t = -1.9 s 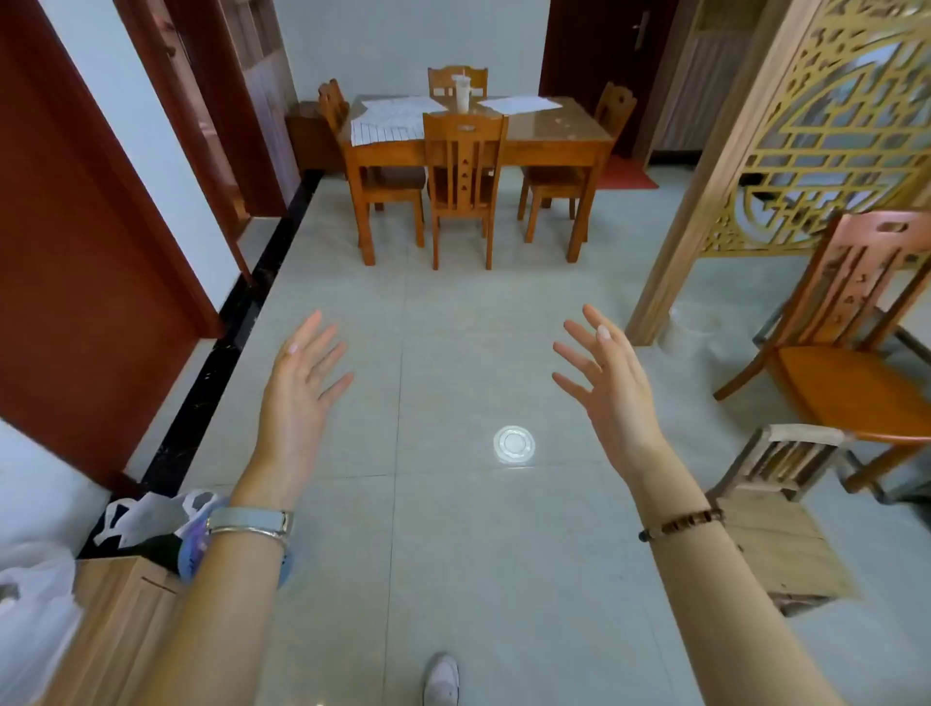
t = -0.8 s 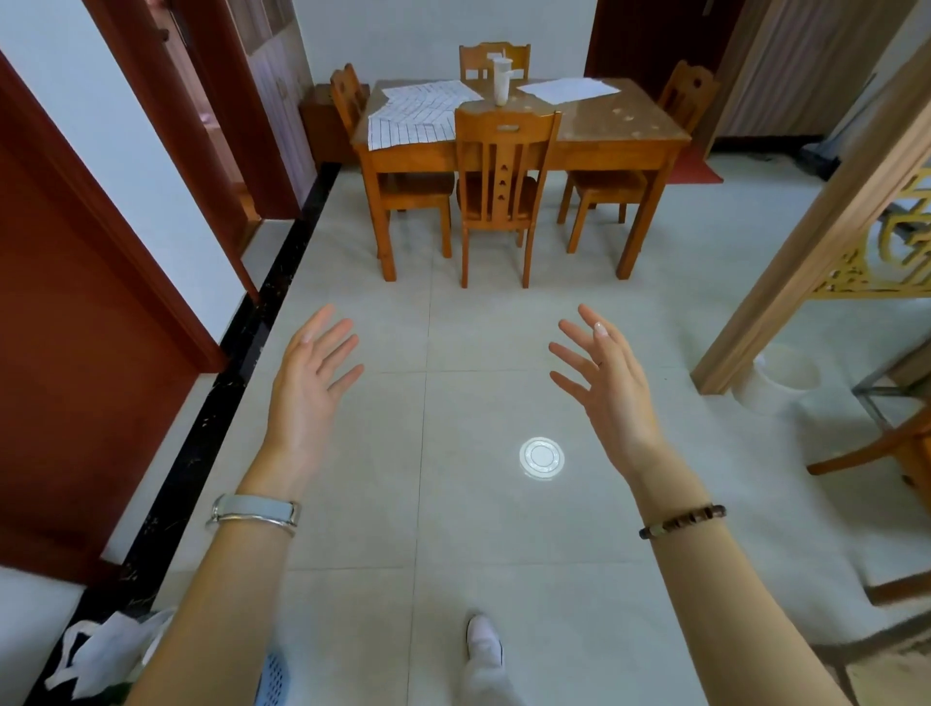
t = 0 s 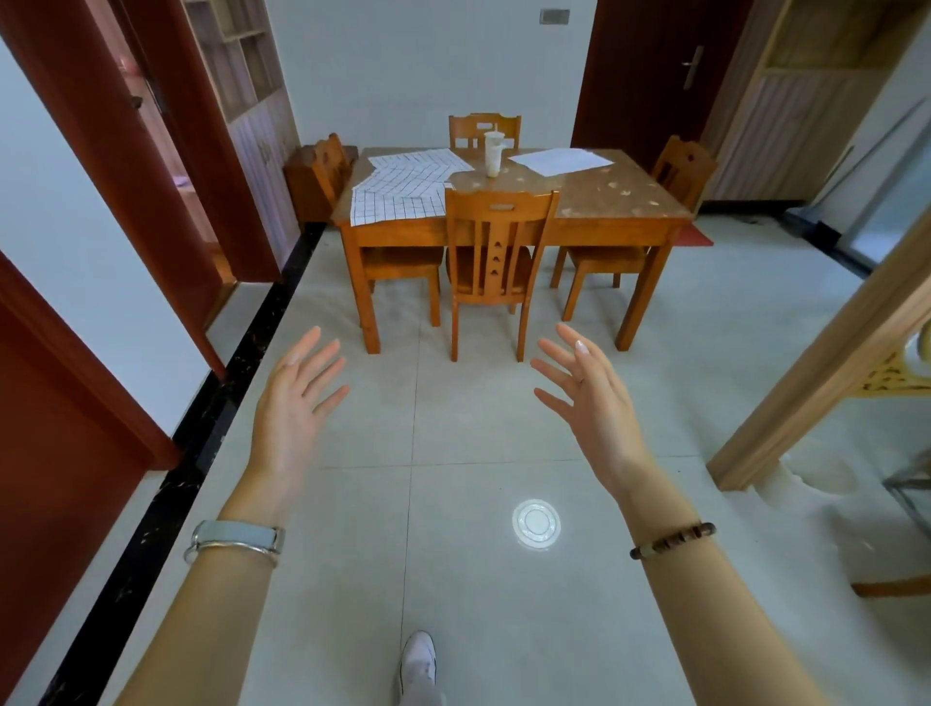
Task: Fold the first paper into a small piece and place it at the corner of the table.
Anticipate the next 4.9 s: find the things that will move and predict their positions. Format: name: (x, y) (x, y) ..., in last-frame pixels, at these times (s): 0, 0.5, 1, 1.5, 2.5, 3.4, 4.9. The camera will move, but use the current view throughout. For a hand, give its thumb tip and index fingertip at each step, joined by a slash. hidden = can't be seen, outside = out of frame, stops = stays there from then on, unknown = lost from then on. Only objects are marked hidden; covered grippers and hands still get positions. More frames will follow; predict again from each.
left hand: (295, 354)/(317, 330) (274, 237)/(293, 225) (286, 214)/(299, 204) (324, 173)/(332, 168) (329, 128)/(335, 126) (351, 120)/(354, 119) (382, 193)/(387, 182)
right hand: (575, 342)/(557, 324) (492, 231)/(484, 225) (461, 191)/(456, 188) (466, 140)/(459, 140) (426, 115)/(424, 115) (427, 108)/(424, 113) (417, 192)/(414, 183)

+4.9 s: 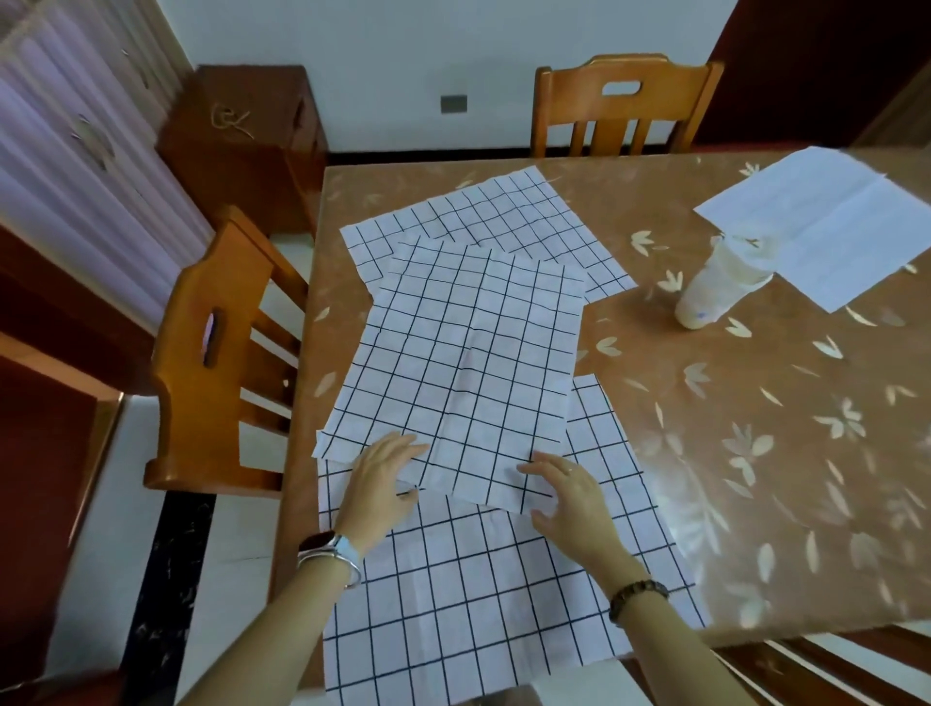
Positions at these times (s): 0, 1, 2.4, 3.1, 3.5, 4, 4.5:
white grid-patterned paper sheet: (463, 367) (477, 350) (473, 403) (430, 385) (431, 397) (414, 418) (389, 433)
left hand: (414, 491)/(426, 446) (460, 459)/(465, 425) (439, 542)/(452, 490) (450, 561)/(420, 466) (444, 477)/(441, 464) (340, 500)/(339, 494) (320, 527)/(312, 512)
right hand: (531, 518)/(518, 470) (559, 421)/(554, 416) (571, 407)/(585, 431) (423, 380)/(429, 389) (431, 373)/(434, 384) (527, 333)/(536, 322) (505, 330)/(506, 316)

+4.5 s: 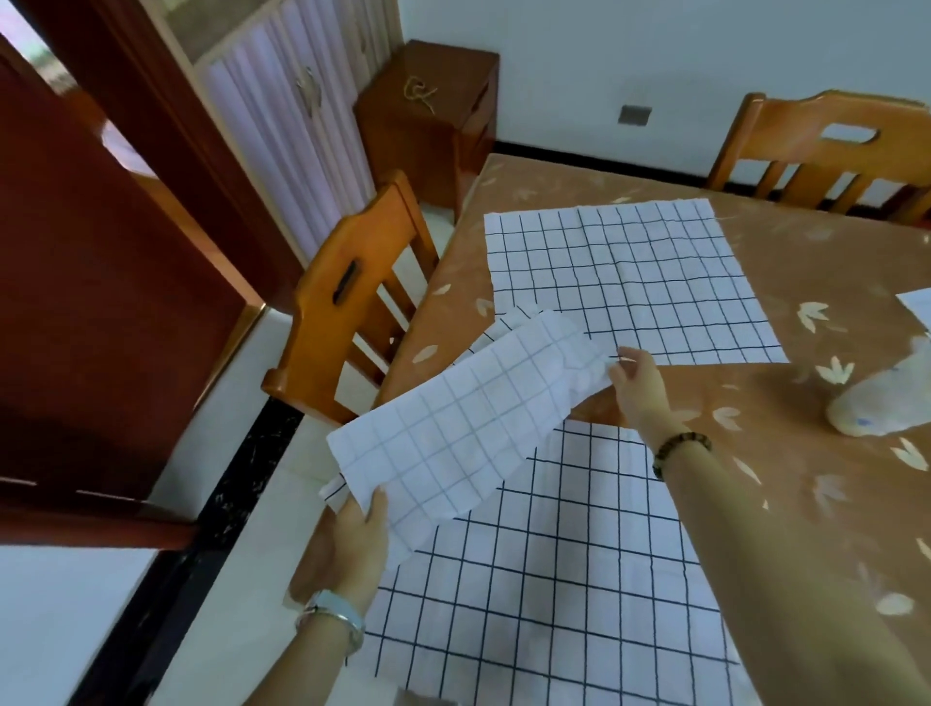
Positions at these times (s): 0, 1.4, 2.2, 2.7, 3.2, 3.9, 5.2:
white grid-patterned paper sheet: (465, 424) (541, 466) (532, 463) (534, 470) (535, 471) stops
left hand: (379, 485)/(377, 468) (388, 454)/(380, 460) (378, 457)/(370, 465) (381, 451)/(373, 461) (372, 463)/(366, 460) (512, 490)/(505, 443) (487, 503)/(469, 457)
right hand: (615, 365)/(621, 351) (709, 478)/(715, 476) (687, 464)/(693, 460) (705, 489)/(702, 481) (708, 479)/(699, 466) (540, 474)/(538, 438) (562, 495)/(575, 452)

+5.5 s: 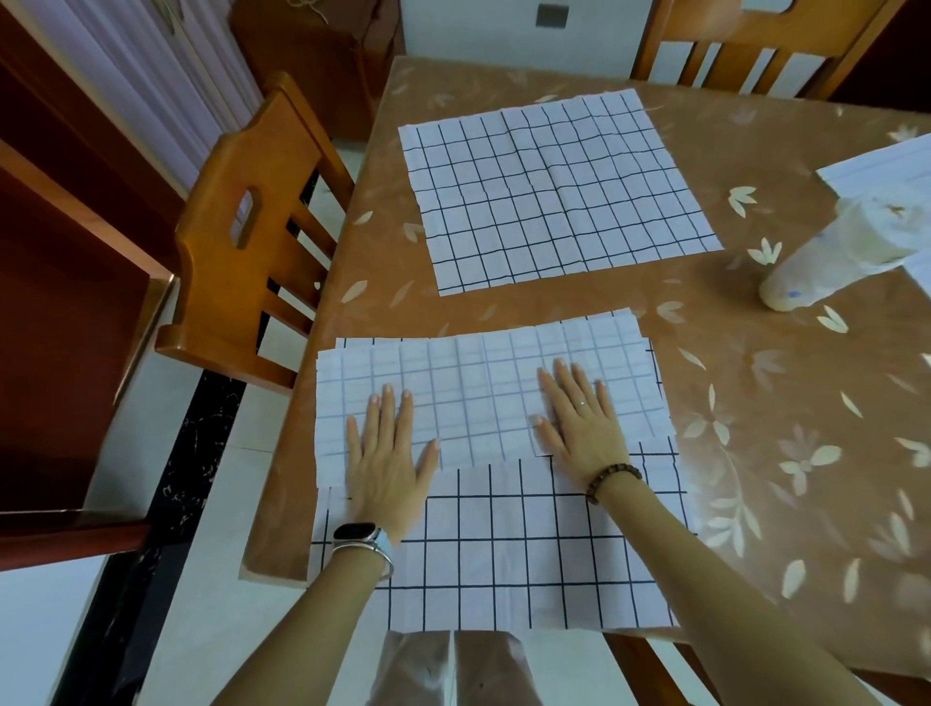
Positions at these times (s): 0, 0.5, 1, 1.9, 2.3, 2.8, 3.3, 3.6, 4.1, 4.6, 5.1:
white grid-patterned paper sheet: (487, 399) (487, 399) (480, 400) (452, 408) (467, 372) (543, 333) (573, 310) (612, 321) (627, 248) (581, 297) (550, 367)
left hand: (432, 437)/(402, 393) (481, 466)/(473, 412) (429, 462)/(432, 415) (408, 432)/(442, 436) (445, 397)/(464, 383) (526, 334)/(539, 319) (582, 262)/(561, 239) (567, 231)/(532, 192) (567, 145)/(543, 100) (511, 305)/(496, 291) (475, 402)/(463, 398)
right hand: (539, 413)/(545, 370) (524, 463)/(515, 440) (514, 442)/(513, 450) (447, 476)/(455, 478) (513, 383)/(496, 403) (619, 281)/(592, 291) (683, 247)/(665, 289) (727, 218)/(736, 278) (766, 179)/(753, 209) (663, 326)/(667, 348) (611, 425)/(622, 419)

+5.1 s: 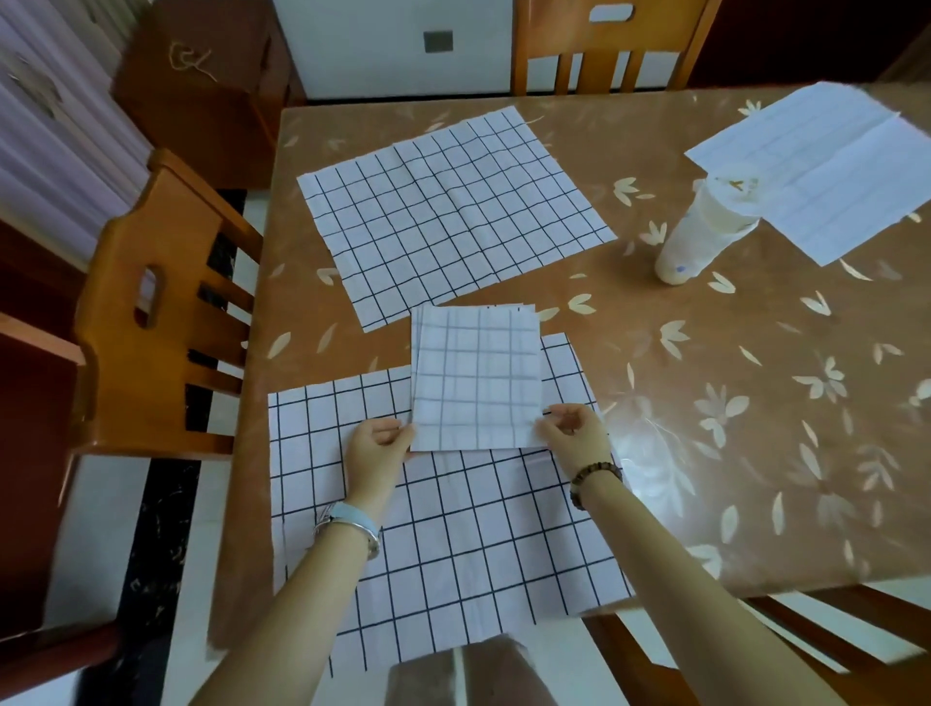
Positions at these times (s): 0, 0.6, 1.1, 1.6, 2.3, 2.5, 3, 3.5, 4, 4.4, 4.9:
white grid-patterned paper sheet: (476, 378) (472, 375) (474, 377) (470, 377) (469, 384) (474, 390) (477, 392) (483, 420) (475, 426) (472, 423) (455, 420)
left hand: (411, 427)/(399, 426) (412, 419)/(409, 424) (412, 368)/(407, 369) (424, 362)/(429, 370) (421, 362)/(429, 366) (425, 376)/(429, 369) (423, 392)/(426, 381) (400, 398)/(422, 394) (411, 391)/(417, 391) (428, 382)/(432, 381) (394, 371)/(402, 371)
right hand: (541, 420)/(550, 413) (537, 398)/(538, 389) (530, 355)/(529, 345) (525, 360)/(537, 349) (501, 362)/(527, 387) (506, 371)/(531, 393) (511, 389)/(512, 382) (558, 399)/(523, 395) (553, 393)/(515, 393) (470, 373)/(464, 370) (485, 376)/(492, 380)

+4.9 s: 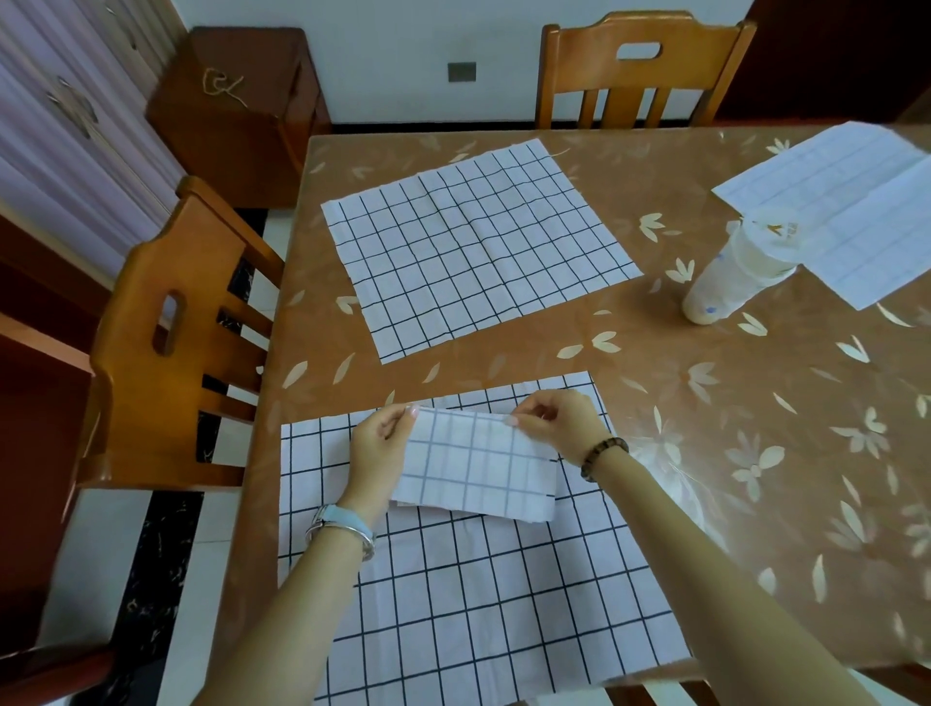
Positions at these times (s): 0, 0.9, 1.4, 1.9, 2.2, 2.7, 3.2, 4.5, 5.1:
white grid-patterned paper sheet: (474, 464) (466, 457) (466, 457) (463, 458) (472, 468) (483, 451) (506, 452) outside outside
left hand: (413, 409)/(420, 409) (441, 467)/(422, 423) (448, 462)/(424, 422) (415, 451)/(395, 443) (412, 442)/(403, 444) (429, 437)/(420, 434) (466, 449)/(468, 447) outside outside
right hand: (508, 418)/(515, 422) (489, 465)/(501, 420) (477, 470)/(482, 429) (484, 434)/(495, 399) (482, 435)/(488, 421) (506, 426)/(516, 431) (541, 436)/(538, 445) outside outside

